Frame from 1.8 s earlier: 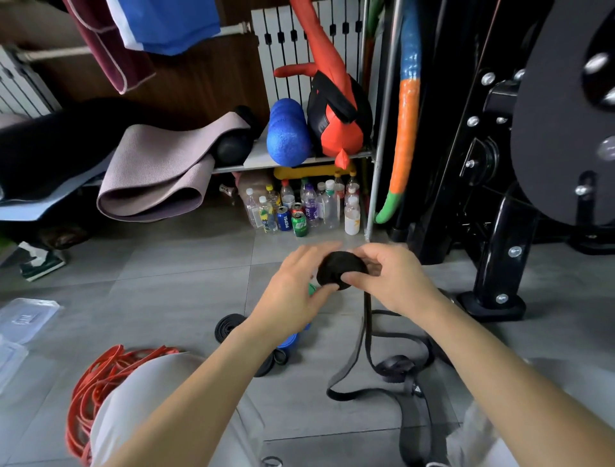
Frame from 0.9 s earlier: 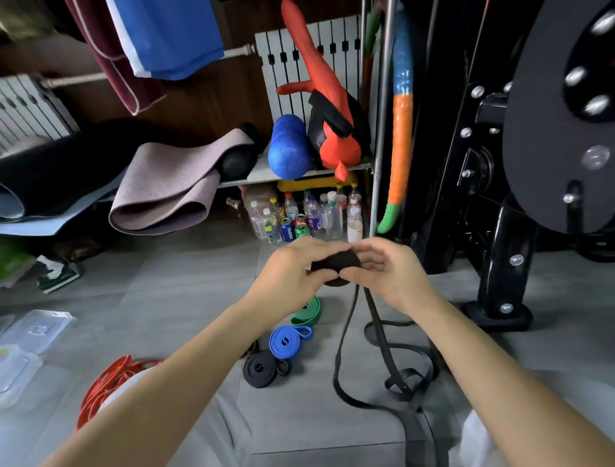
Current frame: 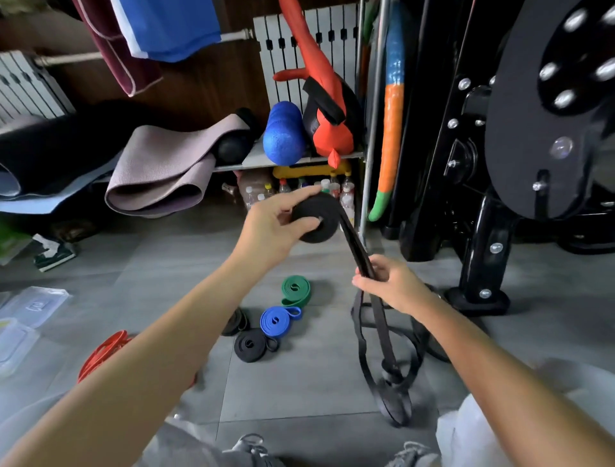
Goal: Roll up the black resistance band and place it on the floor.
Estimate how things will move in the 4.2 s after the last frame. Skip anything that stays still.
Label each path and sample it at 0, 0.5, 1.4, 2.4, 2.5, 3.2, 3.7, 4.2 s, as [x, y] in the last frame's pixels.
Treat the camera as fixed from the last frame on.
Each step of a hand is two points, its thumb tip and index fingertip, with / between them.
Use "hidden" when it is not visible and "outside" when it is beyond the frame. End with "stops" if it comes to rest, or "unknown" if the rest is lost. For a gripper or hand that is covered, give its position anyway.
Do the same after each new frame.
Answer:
black resistance band: [317, 218] [284, 184] [258, 249] [266, 272] [268, 280] [292, 281] [297, 246] [306, 240]
left hand: [314, 224]/[325, 187] [286, 188]/[278, 138] [258, 249]/[251, 216] [266, 277]/[262, 241] [266, 283]/[265, 251] [281, 280]/[298, 241] [287, 253]/[279, 222] [293, 244]/[305, 208]
right hand: [352, 283]/[356, 279] [372, 100]/[370, 102] [312, 227]/[310, 229] [284, 298]/[295, 273] [280, 291]/[292, 255] [302, 287]/[296, 267] [308, 255]/[308, 232] [313, 247]/[316, 223]

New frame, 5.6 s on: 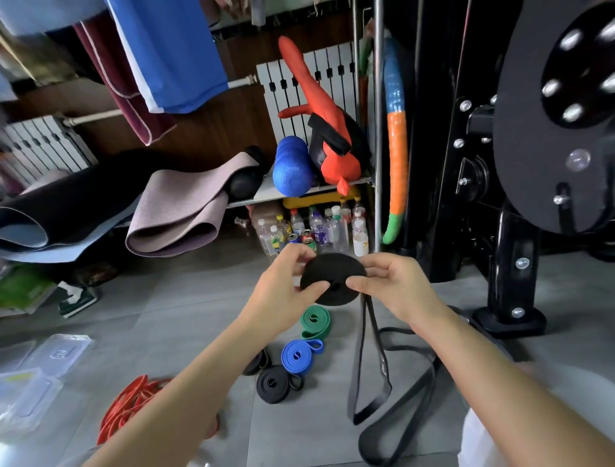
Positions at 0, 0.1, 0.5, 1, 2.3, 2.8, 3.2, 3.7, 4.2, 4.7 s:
black resistance band: [333, 279] [334, 290] [331, 279] [339, 299] [341, 297] [340, 285] [340, 299] [334, 293] [336, 299] [337, 297]
left hand: [323, 281]/[322, 254] [328, 291]/[338, 250] [314, 275]/[329, 247] [329, 299]/[353, 261] [332, 295]/[342, 282] [326, 292]/[324, 274] [331, 293]/[340, 282] [321, 287]/[323, 272] [333, 303]/[325, 267] [331, 281]/[331, 269]
right hand: [344, 282]/[346, 265] [341, 293]/[342, 272] [345, 292]/[347, 269] [343, 305]/[345, 283] [353, 306]/[351, 284] [357, 292]/[357, 274] [346, 307]/[346, 288] [354, 302]/[354, 280] [345, 306]/[338, 292] [350, 293]/[351, 271]

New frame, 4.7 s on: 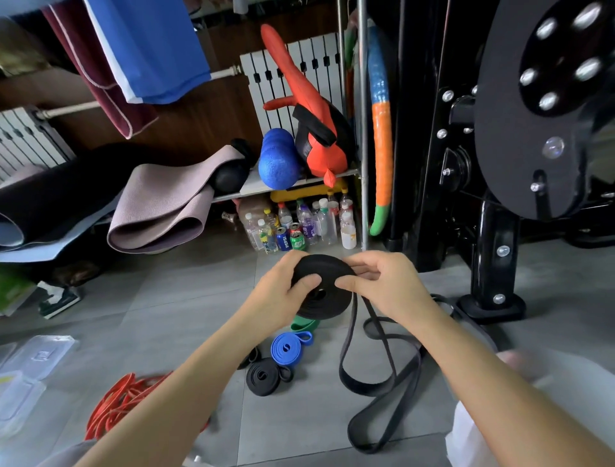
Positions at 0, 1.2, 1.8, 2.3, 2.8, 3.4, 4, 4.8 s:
black resistance band: [322, 286] [307, 284] [329, 308] [321, 286] [331, 302] [319, 285] [316, 287] [312, 356]
left hand: [316, 271]/[315, 259] [293, 275]/[303, 241] [320, 308]/[343, 262] [309, 284]/[308, 244] [326, 280]/[327, 265] [301, 272]/[305, 260] [298, 279]/[299, 273] [295, 355]/[296, 353]
right hand: [334, 282]/[334, 260] [327, 287]/[332, 267] [331, 292]/[328, 271] [342, 274]/[342, 249] [343, 283]/[343, 259] [361, 270]/[346, 259] [321, 280]/[338, 267] [312, 351]/[322, 342]

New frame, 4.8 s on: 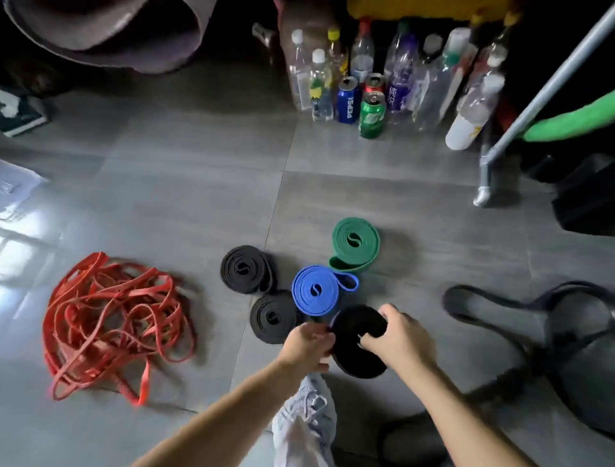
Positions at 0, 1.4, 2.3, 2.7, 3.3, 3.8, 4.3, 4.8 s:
black resistance band: [358, 341] [347, 331] stops
black resistance band: [538, 361] [534, 367] outside hidden hidden outside [591, 422] [613, 389]
left hand: [333, 337]/[336, 332] [362, 356]/[367, 355] unknown
right hand: [362, 333]/[380, 320] [461, 464]/outside unknown

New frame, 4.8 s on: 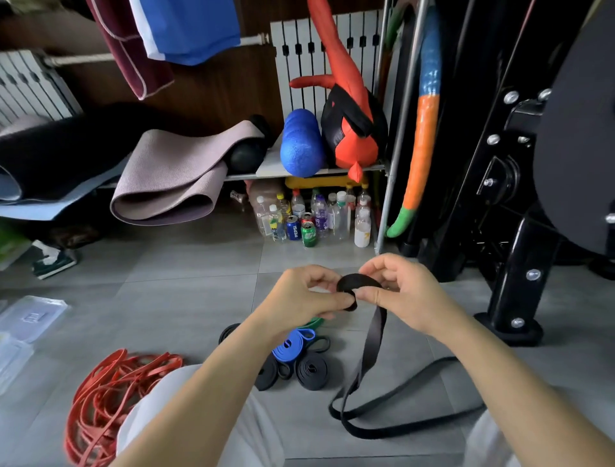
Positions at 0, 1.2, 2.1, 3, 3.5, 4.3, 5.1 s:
black resistance band: [357, 290] [363, 299] [363, 280] [362, 288] [361, 298] [376, 30] [323, 145]
left hand: [353, 300]/[348, 284] [356, 310]/[362, 287] [354, 287]/[361, 271] [356, 294]/[361, 274] [354, 304]/[361, 283] [365, 42]/[370, 25] [309, 152]/[314, 122]
right hand: [351, 292]/[357, 275] [362, 305]/[360, 297] [365, 293]/[367, 278] [363, 311]/[364, 290] [357, 310]/[355, 293] [392, 44]/[382, 10] [338, 172]/[336, 143]

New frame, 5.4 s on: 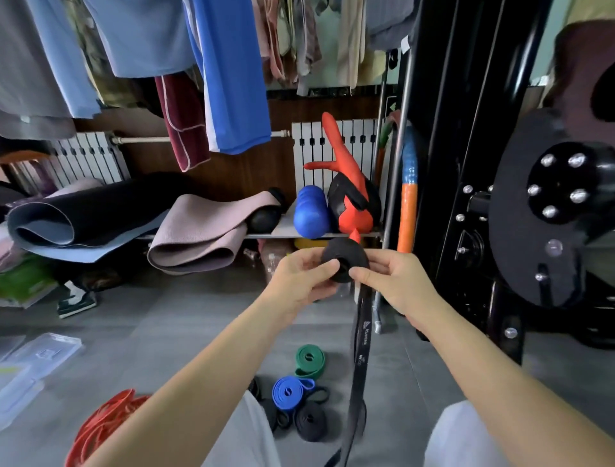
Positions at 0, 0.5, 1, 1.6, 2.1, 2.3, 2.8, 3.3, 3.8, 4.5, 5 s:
black resistance band: [344, 260] [353, 281] [350, 317] [333, 281] [333, 303] [332, 291] [338, 313] [338, 308] [332, 293] [338, 295] [355, 293]
left hand: [338, 266]/[339, 256] [345, 279]/[353, 259] [346, 318]/[352, 293] [325, 281]/[324, 267] [327, 306]/[334, 284] [325, 295]/[323, 273] [331, 308]/[344, 288] [327, 309]/[333, 291] [321, 296]/[321, 271] [329, 295]/[342, 268] [347, 290]/[351, 260]
right hand: [351, 274]/[346, 253] [360, 293]/[360, 276] [352, 319]/[349, 309] [341, 298]/[340, 284] [339, 309]/[336, 292] [338, 301]/[338, 284] [337, 318]/[338, 299] [341, 311]/[342, 294] [341, 308]/[341, 292] [346, 302]/[345, 285] [361, 301]/[358, 284]

